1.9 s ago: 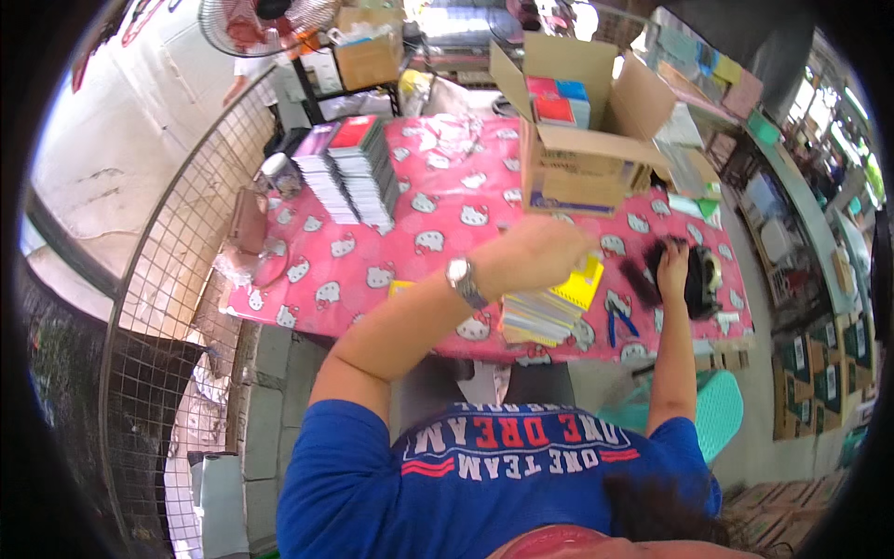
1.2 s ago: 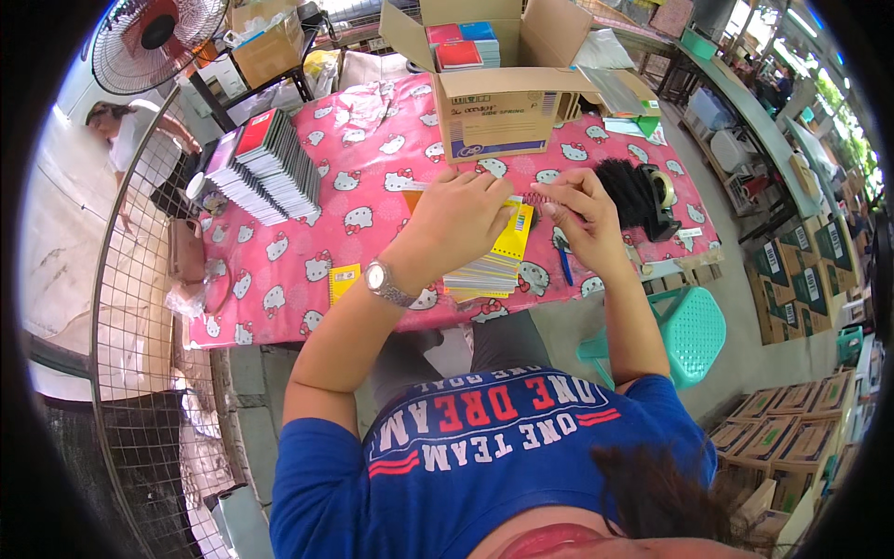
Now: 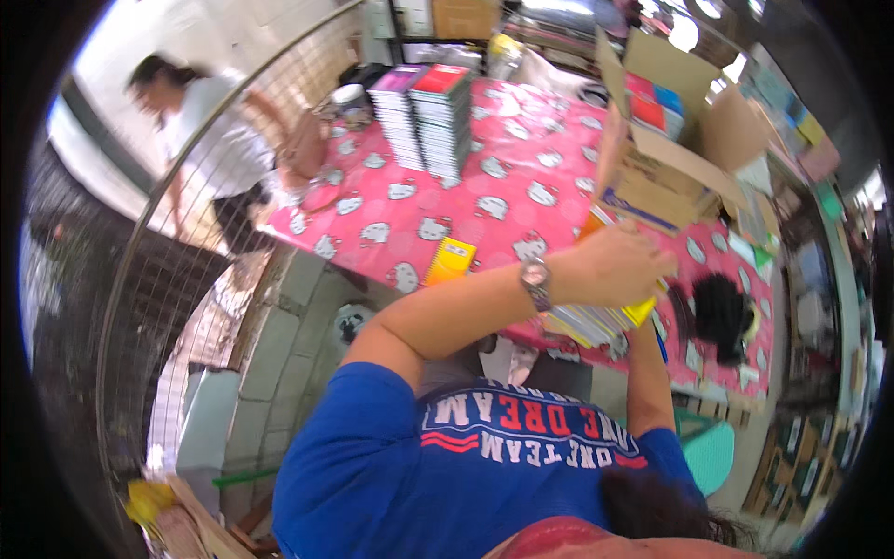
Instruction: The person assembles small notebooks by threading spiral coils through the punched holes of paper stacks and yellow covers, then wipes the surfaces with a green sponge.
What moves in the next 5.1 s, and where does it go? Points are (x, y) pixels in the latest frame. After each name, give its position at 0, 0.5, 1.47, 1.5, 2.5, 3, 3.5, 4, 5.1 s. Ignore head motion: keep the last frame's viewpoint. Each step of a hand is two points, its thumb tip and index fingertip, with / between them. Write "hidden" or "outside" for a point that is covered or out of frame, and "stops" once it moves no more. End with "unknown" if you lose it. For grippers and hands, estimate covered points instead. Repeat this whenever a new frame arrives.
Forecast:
blue-handled pliers: (661, 342) (661, 342) (661, 342) (661, 342) (678, 299) (656, 277) (667, 326) (660, 347) (660, 347)
dark green sponge: hidden (669, 262) (649, 235) (654, 230) (678, 268) stops
small yellow notebook: (609, 224) (652, 279) (641, 267) (641, 267) (652, 243) (662, 231) (471, 241) (486, 256) (486, 256)
small yellow notebook: hidden hidden hidden hidden (625, 279) (625, 279) (625, 279) (625, 279) (641, 270)
black spiral coil: (671, 281) (659, 275) (641, 252) (640, 252) (645, 225) (650, 211) hidden hidden hidden
left hand: (656, 292)/(657, 274) (641, 282)/(637, 251) (618, 248)/(617, 225) (618, 248)/(617, 225) (608, 228)/(605, 221) (601, 229)/(610, 217) (492, 198)/(487, 192) (591, 268)/(610, 248) (651, 272)/(646, 257)
right hand: (630, 273)/(636, 269) (675, 279)/(665, 260) (676, 247)/(648, 216) (669, 245)/(644, 214) (650, 305)/(684, 281) (607, 293)/(629, 254) (652, 336)/(668, 320) (671, 307)/(677, 301) (672, 292)/(674, 276)

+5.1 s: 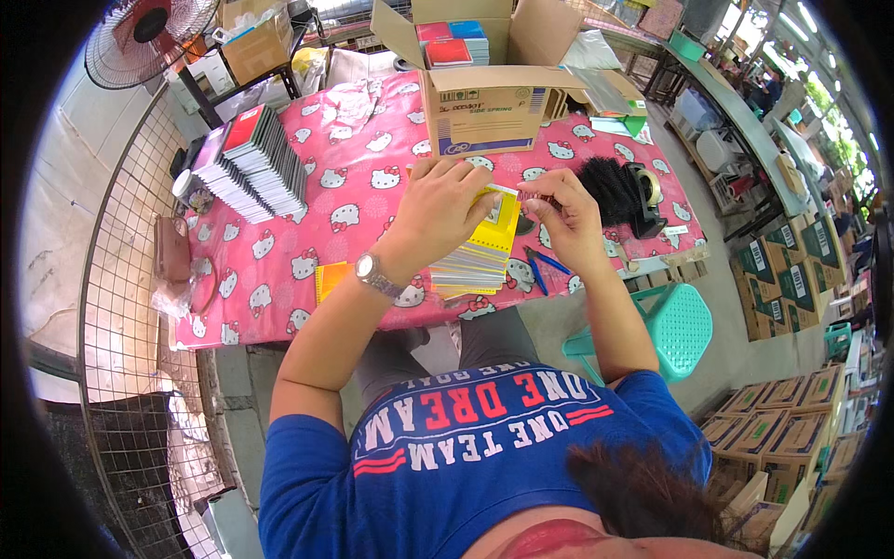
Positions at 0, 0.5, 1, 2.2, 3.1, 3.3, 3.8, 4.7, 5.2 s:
blue-handled pliers: (539, 264) (539, 264) (539, 264) (539, 264) (539, 264) (539, 264) (559, 242) (532, 219) (517, 271)
dark green sponge: (524, 224) hidden hidden (519, 175) (483, 163) hidden hidden hidden hidden
small yellow notebook: (486, 201) (489, 199) (499, 199) (475, 204) (470, 199) (494, 183) (471, 189) (329, 242) (318, 287)
black spiral coil: (538, 200) (535, 198) (547, 204) (493, 187) (485, 179) (499, 159) (479, 165) (314, 237) hidden
left hand: (494, 198)/(483, 187) (507, 200)/(501, 178) (523, 204)/(519, 186) (466, 193)/(452, 163) (461, 188)/(447, 171) (468, 166)/(464, 155) (441, 177)/(440, 166) (312, 258)/(307, 253) (391, 235)/(385, 215)
right hand: (530, 203)/(522, 188) (535, 206)/(530, 159) (525, 189)/(531, 188) (537, 191)/(496, 165) (489, 170)/(468, 158) (514, 233)/(513, 208) (553, 248)/(580, 216) (539, 231)/(549, 203) (553, 213)/(563, 208)

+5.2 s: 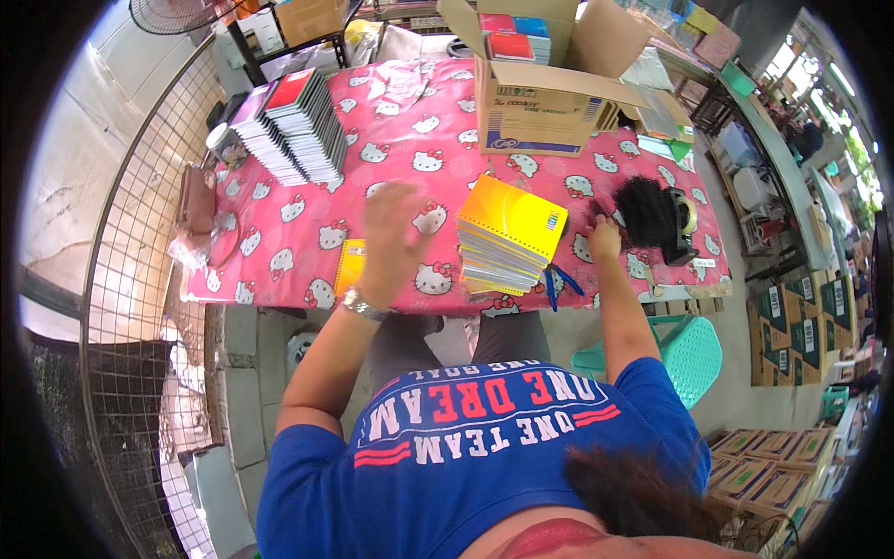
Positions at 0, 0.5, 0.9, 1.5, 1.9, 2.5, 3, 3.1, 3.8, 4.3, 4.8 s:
dark green sponge: hidden (564, 230) (564, 230) (564, 230) (564, 230) hidden hidden hidden (582, 194) (554, 169) (551, 165)
small yellow notebook: (514, 217) (532, 228) (532, 212) (537, 212) (534, 210) (535, 219) (516, 218) (515, 213) (531, 218) (523, 211) (526, 205)
black spiral coil: hidden (598, 215) (597, 205) (582, 212) (584, 216) (600, 227) (583, 235) (573, 226) (555, 206) (536, 190) (534, 184)
left hand: (429, 222)/(427, 201) (517, 219)/(530, 209) (536, 209)/(540, 193) (543, 208)/(537, 196) (543, 210)/(541, 196) (568, 220)/(569, 200) (542, 226)/(545, 207) (546, 218)/(548, 201) (535, 210)/(517, 189) (509, 195)/(499, 171) (512, 191)/(503, 166)
right hand: (587, 224)/(597, 220) (586, 239)/(591, 227) (596, 193)/(591, 182) (575, 224)/(567, 209) (572, 228)/(560, 205) (570, 211)/(571, 207) (566, 230)/(574, 220) (536, 229)/(543, 219) (605, 207)/(562, 182) (568, 182)/(536, 159) (561, 166)/(525, 147)

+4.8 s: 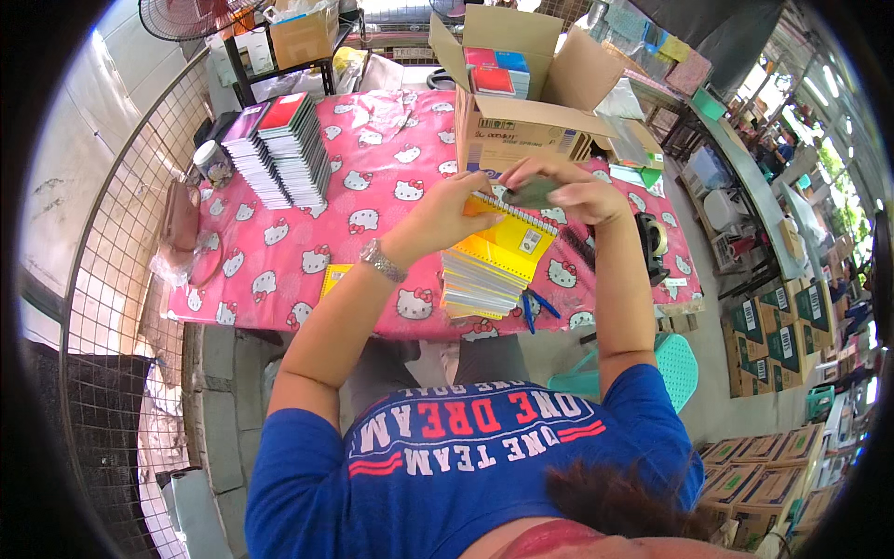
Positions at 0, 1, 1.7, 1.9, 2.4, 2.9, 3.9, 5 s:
blue-handled pliers: (532, 302) (554, 301) (489, 247) (514, 253) (538, 298) stops
dark green sponge: (532, 193) hidden hidden hidden hidden hidden (540, 260) (561, 222)
small yellow notebook: (510, 229) (499, 215) (510, 194) (475, 183) (346, 305) (346, 291) stops
small yellow notebook: hidden (506, 246) (506, 246) (506, 246) (506, 246) (501, 246) (512, 232) (523, 237)
black spiral coil: (515, 211) (505, 192) (505, 185) (475, 185) (359, 302) hidden hidden hidden
black spiral coil: hidden hidden hidden hidden hidden (569, 238) (559, 239) (545, 235)
left hand: (495, 218)/(487, 195) (485, 204)/(475, 191) (466, 220)/(467, 207) (434, 205)/(438, 186) (354, 266)/(351, 253) (488, 282)/(498, 269) (529, 236)/(539, 213) (528, 246)/(515, 221)
right hand: (542, 194)/(508, 177) (544, 309)/(562, 290) (489, 279)/(498, 232) (509, 270)/(513, 225) (540, 275)/(551, 260) (580, 223)/(579, 219) (558, 243)/(558, 218) (591, 230)/(551, 202)

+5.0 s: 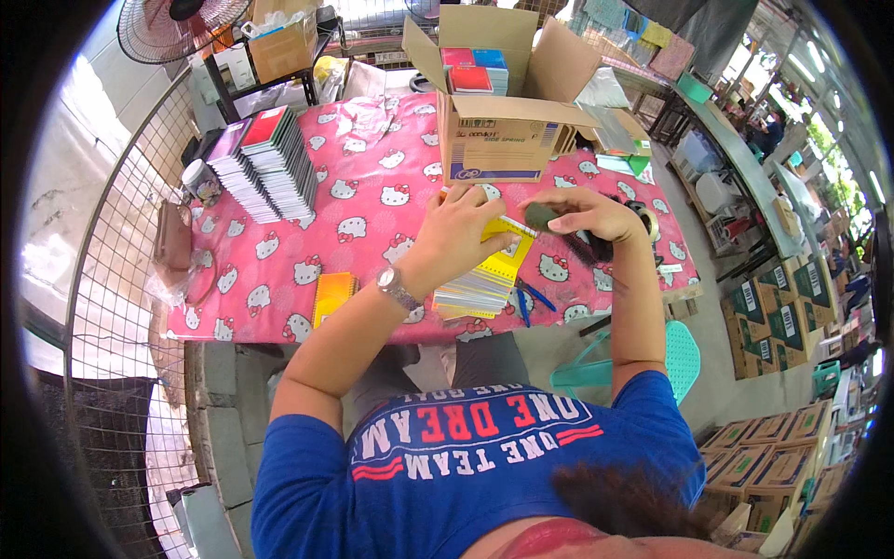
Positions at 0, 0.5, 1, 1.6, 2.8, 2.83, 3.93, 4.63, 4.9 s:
blue-handled pliers: (527, 295) (527, 295) (527, 295) (527, 295) (523, 238) (522, 238) (530, 296) stops
dark green sponge: (541, 215) (559, 205) (532, 255) stops
black spiral coil: (527, 229) (521, 227) (525, 213) (519, 207) (527, 211) (526, 211) (522, 214) (543, 216) (522, 221)
left hand: (510, 242)/(495, 217) (506, 240)/(491, 212) (505, 223)/(493, 198) (498, 213)/(485, 200) (497, 218)/(488, 204) (496, 219)/(489, 205) (491, 221)/(485, 198) (498, 217)/(502, 197) (498, 223)/(497, 205)
right hand: (572, 221)/(531, 195) (583, 198)/(532, 180) (522, 264)/(537, 233) (548, 275)/(549, 259) (526, 263)/(537, 225) (525, 264)/(538, 225) (563, 200)/(546, 212) (539, 208)/(525, 197) (531, 278)/(521, 258)

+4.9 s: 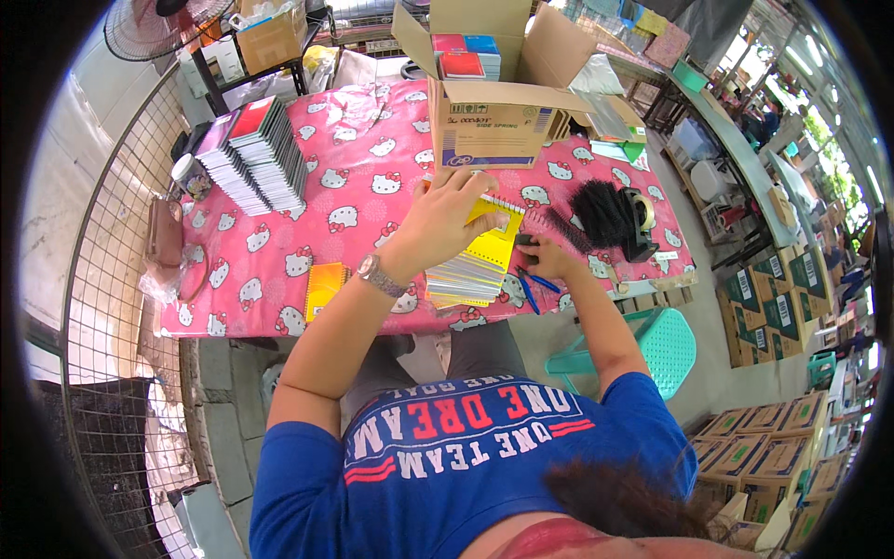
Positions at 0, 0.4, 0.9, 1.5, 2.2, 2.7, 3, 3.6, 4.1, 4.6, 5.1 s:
blue-handled pliers: (529, 284) (529, 284) (529, 284) (529, 284) (532, 293) (468, 222) (459, 218) (523, 278) (510, 293) stops
dark green sponge: (525, 245) (520, 246) (528, 184) (499, 167) (525, 246) stops
small yellow notebook: (489, 219) (488, 222) (489, 221) (481, 212) (475, 186) (482, 187) (483, 185) (319, 257) (316, 290) stops
small yellow notebook: hidden hidden hidden hidden (456, 236) (456, 236) (456, 236) (456, 236) (456, 236) (458, 229) (480, 219)
black spiral coil: (517, 208) (511, 211) (502, 200) (487, 193) (480, 165) (480, 169) (482, 168) hidden hidden hidden hidden
black spiral coil: hidden hidden hidden hidden hidden hidden hidden hidden hidden (585, 207) (530, 216)
left hand: (493, 210)/(491, 192) (493, 210)/(493, 194) (484, 209)/(473, 186) (471, 199)/(461, 176) (453, 177)/(446, 171) (452, 185)/(447, 178) (445, 194)/(449, 175) (296, 229)/(290, 234) (306, 307)/(297, 300) (487, 267)/(499, 254) (493, 216)/(502, 202)
right hand: (526, 266)/(516, 246) (521, 268)/(514, 243) (537, 190)/(507, 178) (526, 168)/(484, 165) (529, 305)/(541, 278) (478, 255)/(491, 206) (475, 242)/(480, 198) (523, 285)/(532, 259) (565, 232)/(576, 223) (585, 200)/(587, 196) (527, 221)/(520, 200)

